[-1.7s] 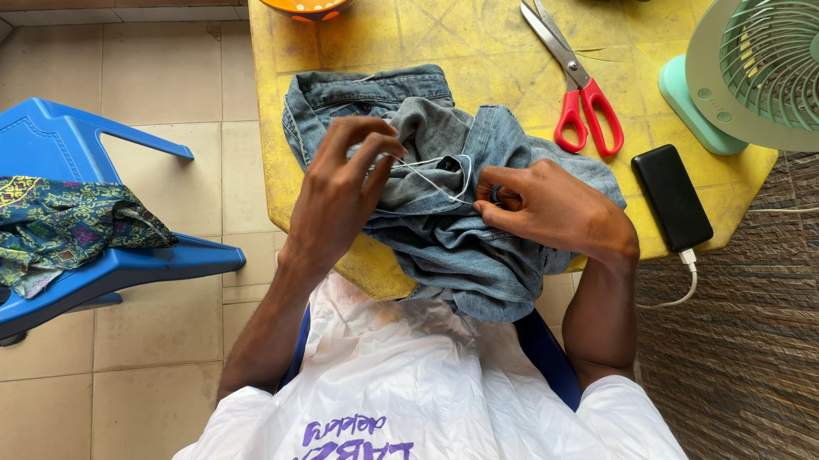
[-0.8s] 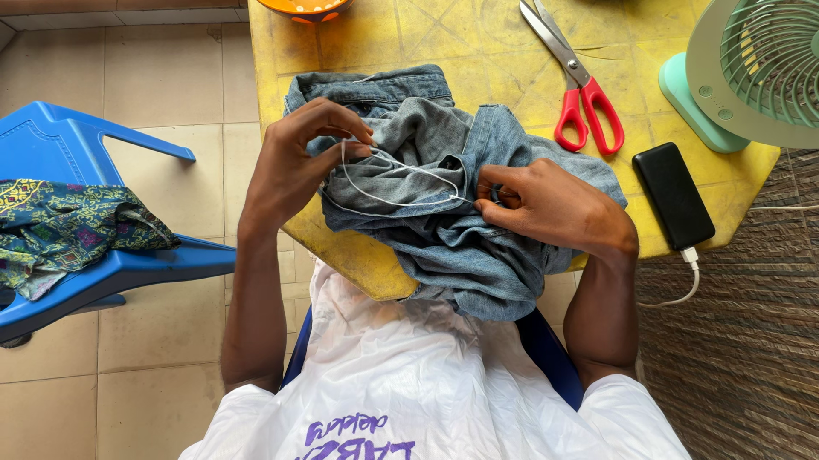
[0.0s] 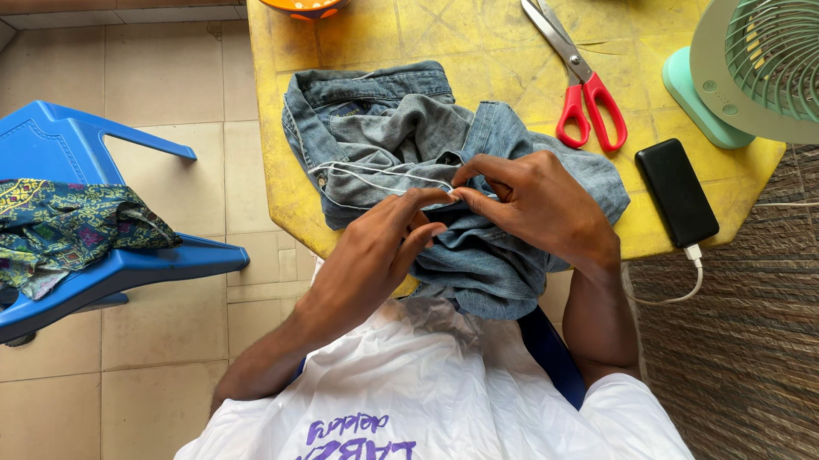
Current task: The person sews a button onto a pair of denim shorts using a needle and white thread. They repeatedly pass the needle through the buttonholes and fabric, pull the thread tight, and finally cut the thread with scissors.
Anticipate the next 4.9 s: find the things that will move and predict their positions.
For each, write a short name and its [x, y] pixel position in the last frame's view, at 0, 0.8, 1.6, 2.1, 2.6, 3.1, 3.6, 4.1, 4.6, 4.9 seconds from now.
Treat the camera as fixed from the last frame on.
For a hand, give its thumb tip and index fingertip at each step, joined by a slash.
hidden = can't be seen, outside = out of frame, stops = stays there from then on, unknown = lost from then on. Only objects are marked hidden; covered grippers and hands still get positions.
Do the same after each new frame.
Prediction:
needle with white thread: [399, 181] [415, 172] [415, 171] [418, 174] [419, 178] [418, 176] [420, 180] [447, 193] [447, 201] [454, 198]
left hand: [442, 231]/[445, 195] [435, 208]/[460, 208] [415, 191]/[430, 189] [412, 186]/[424, 185] [410, 188]/[426, 192] [401, 179]/[425, 186] [428, 201]/[431, 195] [426, 199]/[427, 193] [427, 205]/[426, 201] [419, 197]/[417, 187]
right hand: [458, 200]/[457, 179] [471, 187]/[474, 172] [456, 209]/[455, 192] [452, 206]/[453, 196] [461, 189]/[463, 193] [456, 201]/[459, 195] [454, 203]/[456, 194] [500, 191]/[502, 207] [497, 196]/[506, 210] [537, 182]/[549, 194]

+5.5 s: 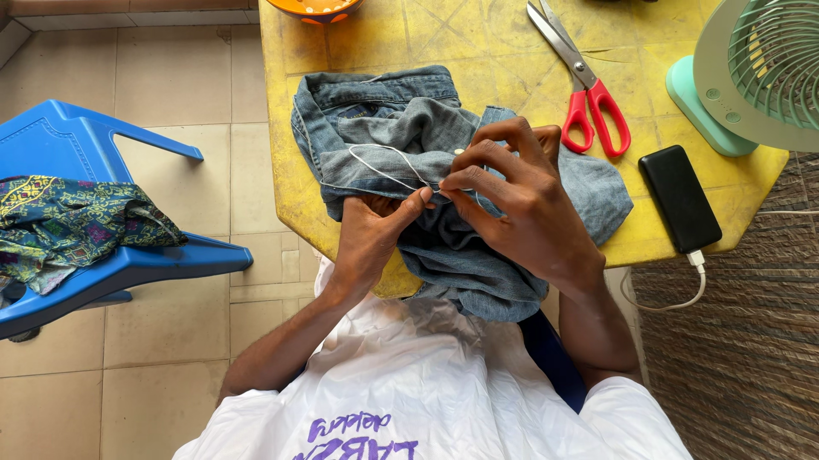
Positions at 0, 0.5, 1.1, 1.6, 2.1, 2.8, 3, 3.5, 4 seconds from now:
needle with white thread: [429, 185] [438, 200] [431, 192] [438, 198] [429, 193] [453, 216] [456, 213] [449, 225] [452, 224]
right hand: [444, 201]/[446, 186] [469, 218]/[468, 207] [440, 205]/[442, 189] [449, 223]/[462, 202] [432, 208]/[441, 196] [482, 199]/[487, 201] [476, 196]/[485, 196] [451, 221]/[438, 209] [453, 220]/[449, 214]

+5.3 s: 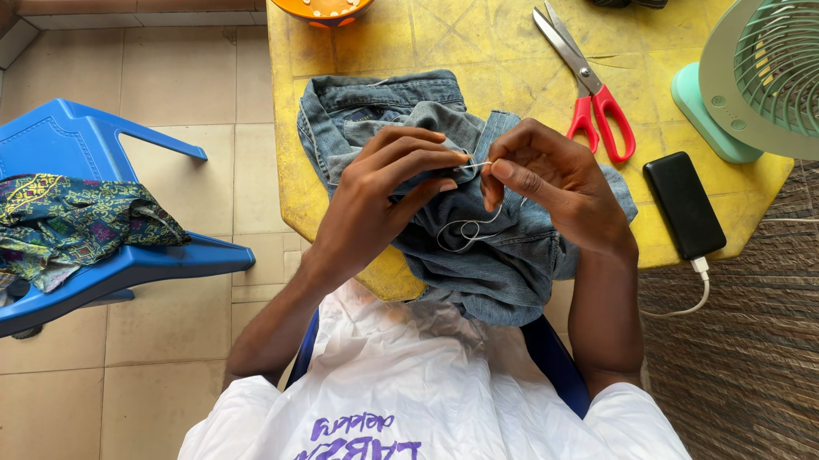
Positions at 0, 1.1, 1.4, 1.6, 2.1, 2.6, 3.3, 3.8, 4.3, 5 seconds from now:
needle with white thread: [473, 204] [490, 203] [488, 202] [488, 202] [489, 202] [487, 201] [474, 204] [468, 203] [459, 203] [455, 211]
left hand: [451, 189]/[460, 159] [433, 196]/[468, 183] [445, 200]/[460, 183] [447, 201]/[458, 185] [443, 198]/[453, 181] [441, 199]/[455, 177] [438, 195]/[451, 168] [440, 198]/[450, 168] [442, 203]/[453, 172] [435, 195]/[440, 175]
right hand: [502, 173]/[492, 169] [556, 119]/[549, 112] [560, 159]/[545, 157] [544, 181]/[535, 167] [576, 173]/[563, 163] [527, 174]/[532, 154] [486, 179]/[475, 160] [485, 191]/[464, 170] [472, 197]/[459, 179] [454, 209]/[448, 194]

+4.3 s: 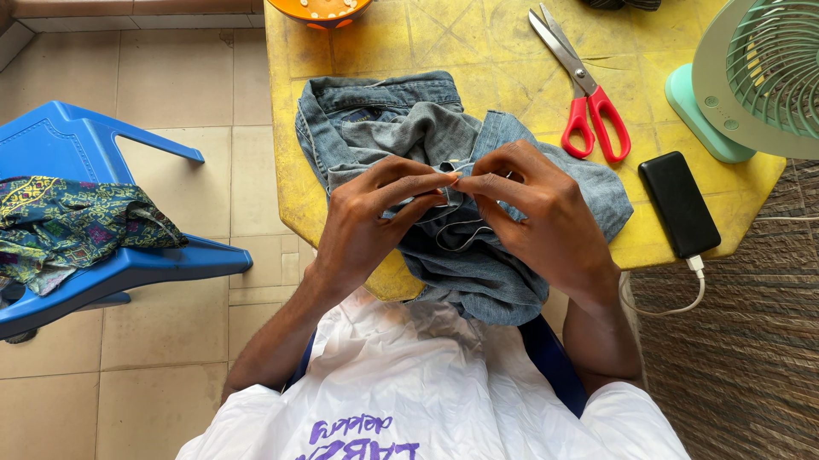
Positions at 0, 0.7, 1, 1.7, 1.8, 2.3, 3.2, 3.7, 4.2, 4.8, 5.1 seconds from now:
needle with white thread: [458, 204] [454, 212] [464, 206] [501, 199] [501, 196] [450, 120] [414, 179] [421, 186] [433, 201] [444, 192] [442, 183]
left hand: [441, 204]/[452, 174] [435, 196]/[439, 177] [435, 190]/[450, 165] [410, 187]/[418, 168] [392, 177]/[398, 162] [306, 141]/[304, 96] [385, 165]/[407, 122] [383, 184]/[400, 161] [405, 201]/[404, 189] [412, 217]/[412, 190] [424, 222]/[424, 205]
right hand: [472, 199]/[458, 181] [453, 211]/[448, 195] [475, 187]/[466, 173] [628, 80]/[603, 90] [644, 77]/[623, 87] [722, 87]/[708, 85] [452, 233]/[438, 221] [460, 237]/[445, 224] [459, 237]/[446, 223] [449, 186]/[453, 178] [458, 190]/[453, 173]

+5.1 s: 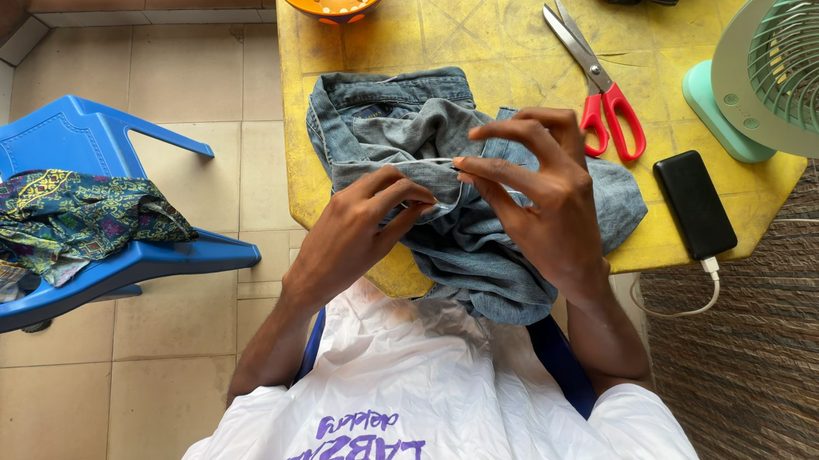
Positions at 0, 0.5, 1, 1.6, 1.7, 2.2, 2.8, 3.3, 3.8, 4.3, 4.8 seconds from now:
needle with white thread: [450, 176] [442, 190] [437, 203] [480, 214] [479, 212] [465, 215] [469, 180] [446, 207] [442, 206] [443, 183] [431, 179]
left hand: [432, 215]/[432, 199] [425, 202]/[423, 187] [431, 216]/[405, 194] [421, 215]/[416, 199] [424, 217]/[418, 201] [424, 233]/[426, 213] [419, 244]/[425, 230] [420, 245]/[427, 231] [415, 219]/[417, 206] [420, 200]/[422, 190] [408, 187]/[413, 176]
right hand: [467, 183]/[462, 166] [464, 217]/[445, 197] [449, 219]/[440, 199] [546, 145]/[528, 151] [547, 152]/[531, 152] [499, 227]/[495, 212] [557, 127]/[569, 123] [455, 217]/[445, 194] [466, 233]/[462, 211] [467, 209]/[469, 188] [470, 218]/[459, 188]

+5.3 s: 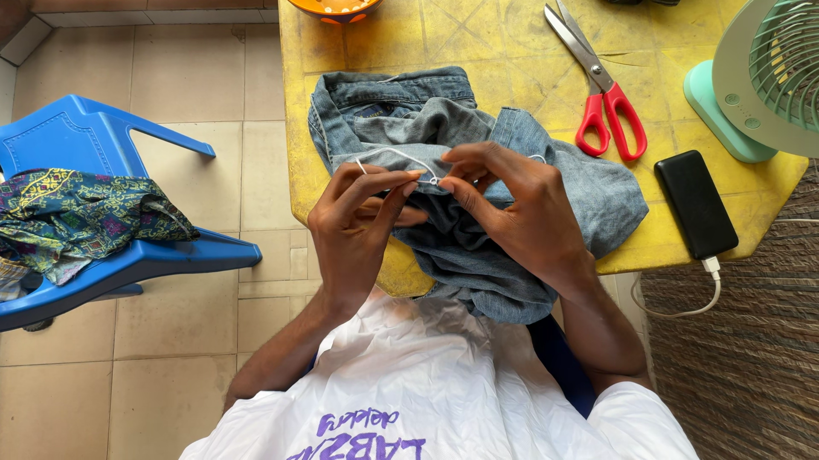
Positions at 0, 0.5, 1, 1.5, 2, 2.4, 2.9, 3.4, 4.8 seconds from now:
needle with white thread: [431, 176] [432, 183] [429, 187] [427, 186] [422, 187] [420, 183] [423, 182] [442, 192] [421, 205]
left hand: [408, 190]/[414, 175] [411, 195]/[417, 183] [411, 201]/[417, 188] [400, 189]/[409, 183] [388, 184]/[397, 180] [383, 182]/[390, 177] [380, 182]/[383, 175] [380, 183]/[381, 179] [409, 203]/[379, 183]
right hand: [446, 186]/[448, 162] [445, 201]/[443, 185] [442, 197]/[444, 186] [441, 201]/[447, 189] [454, 200]/[461, 191] [451, 188]/[459, 178] [460, 194]/[461, 184] [467, 184]/[470, 175] [432, 215]/[438, 206]

